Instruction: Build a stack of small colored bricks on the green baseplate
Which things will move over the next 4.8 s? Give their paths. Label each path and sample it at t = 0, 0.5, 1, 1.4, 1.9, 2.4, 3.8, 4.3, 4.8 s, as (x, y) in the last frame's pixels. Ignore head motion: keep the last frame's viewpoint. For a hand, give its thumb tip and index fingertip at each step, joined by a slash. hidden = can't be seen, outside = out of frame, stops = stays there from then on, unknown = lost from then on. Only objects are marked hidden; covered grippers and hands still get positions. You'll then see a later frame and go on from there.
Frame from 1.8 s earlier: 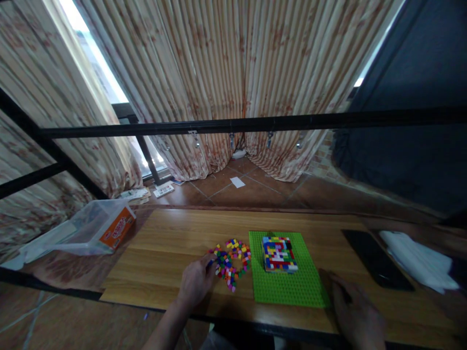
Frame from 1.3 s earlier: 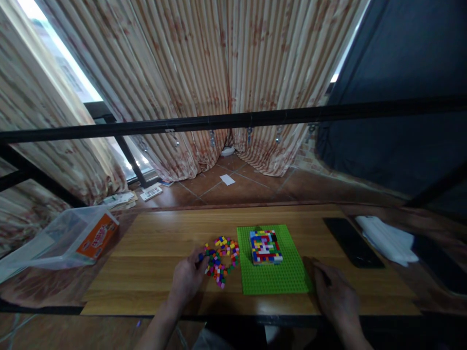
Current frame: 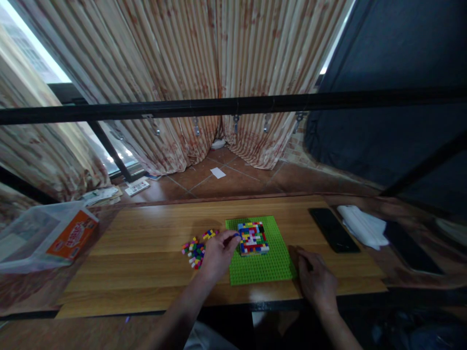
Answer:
left hand: (239, 237)/(242, 239) (243, 238)/(247, 239) (243, 235)/(243, 235) (244, 234)/(246, 237) (244, 242)/(247, 238) (206, 273)/(212, 264) (234, 232)/(237, 227) (236, 232)/(238, 222) (237, 232)/(241, 236)

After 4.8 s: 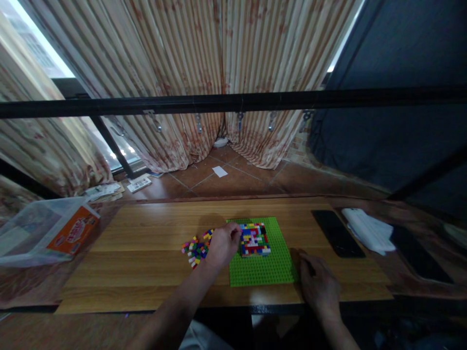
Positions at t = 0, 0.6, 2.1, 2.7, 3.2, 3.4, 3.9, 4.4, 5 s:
left hand: (238, 233)/(242, 237) (241, 228)/(240, 237) (196, 268)/(201, 269) (197, 264)/(200, 267) (197, 266)/(202, 270) (197, 266)/(202, 268) (199, 264)/(205, 261) (214, 246)/(218, 243) (237, 236)/(240, 230)

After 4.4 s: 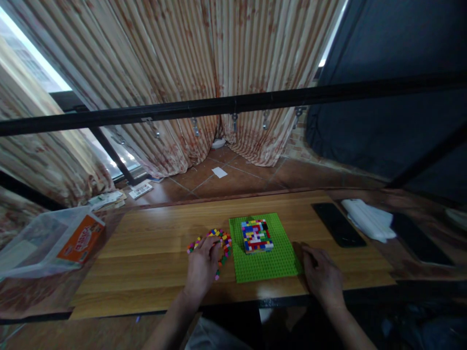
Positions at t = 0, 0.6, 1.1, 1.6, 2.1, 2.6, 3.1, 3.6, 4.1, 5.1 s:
left hand: (217, 244)/(222, 242) (239, 234)/(242, 227) (239, 233)/(244, 227) (239, 233)/(243, 232) (243, 228)/(243, 232) (245, 228)/(243, 231) (203, 261)/(204, 261) (202, 269)/(206, 269) (216, 259)/(217, 261) (267, 232)/(271, 229)

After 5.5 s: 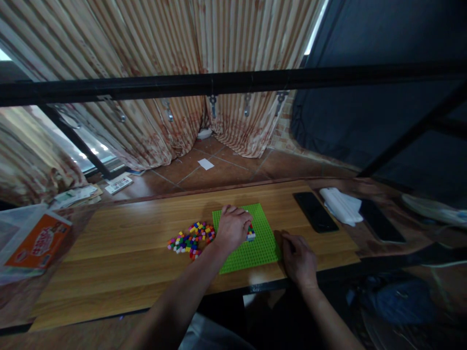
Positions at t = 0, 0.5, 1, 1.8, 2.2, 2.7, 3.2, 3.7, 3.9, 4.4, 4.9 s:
left hand: (249, 223)/(251, 226) (249, 226)/(254, 224) (247, 228)/(254, 225) (197, 276)/(196, 273) (196, 262)/(195, 258) (196, 253)/(199, 247) (212, 246)/(212, 242) (212, 245)/(210, 239) (211, 243)/(212, 242) (199, 243)/(207, 238) (197, 247)/(209, 238)

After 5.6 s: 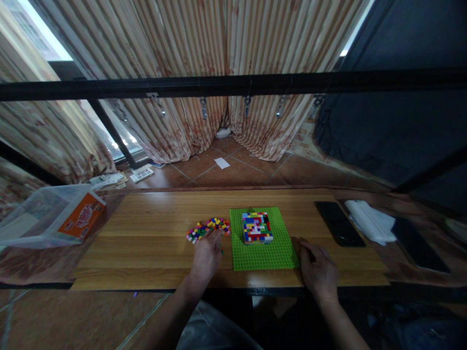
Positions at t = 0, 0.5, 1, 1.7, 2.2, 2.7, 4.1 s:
small green brick: hidden (221, 233) (224, 231) (229, 227) (257, 215) hidden hidden
left hand: (217, 238)/(227, 233) (220, 237)/(225, 235) (221, 235)/(228, 233) (227, 230)/(233, 228) (255, 227)/(259, 225) (264, 224)/(266, 226) (261, 232)/(269, 227)

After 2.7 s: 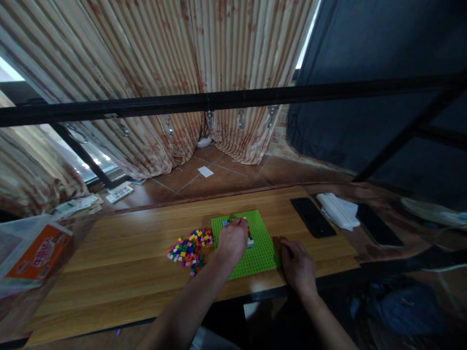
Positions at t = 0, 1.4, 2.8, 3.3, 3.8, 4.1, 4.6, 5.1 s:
left hand: (244, 229)/(247, 231) (243, 238)/(250, 231) (190, 276)/(192, 277) (225, 248)/(228, 250) (242, 230)/(244, 231) (243, 229)/(245, 231) (243, 235)/(247, 231) (235, 243)/(242, 229)

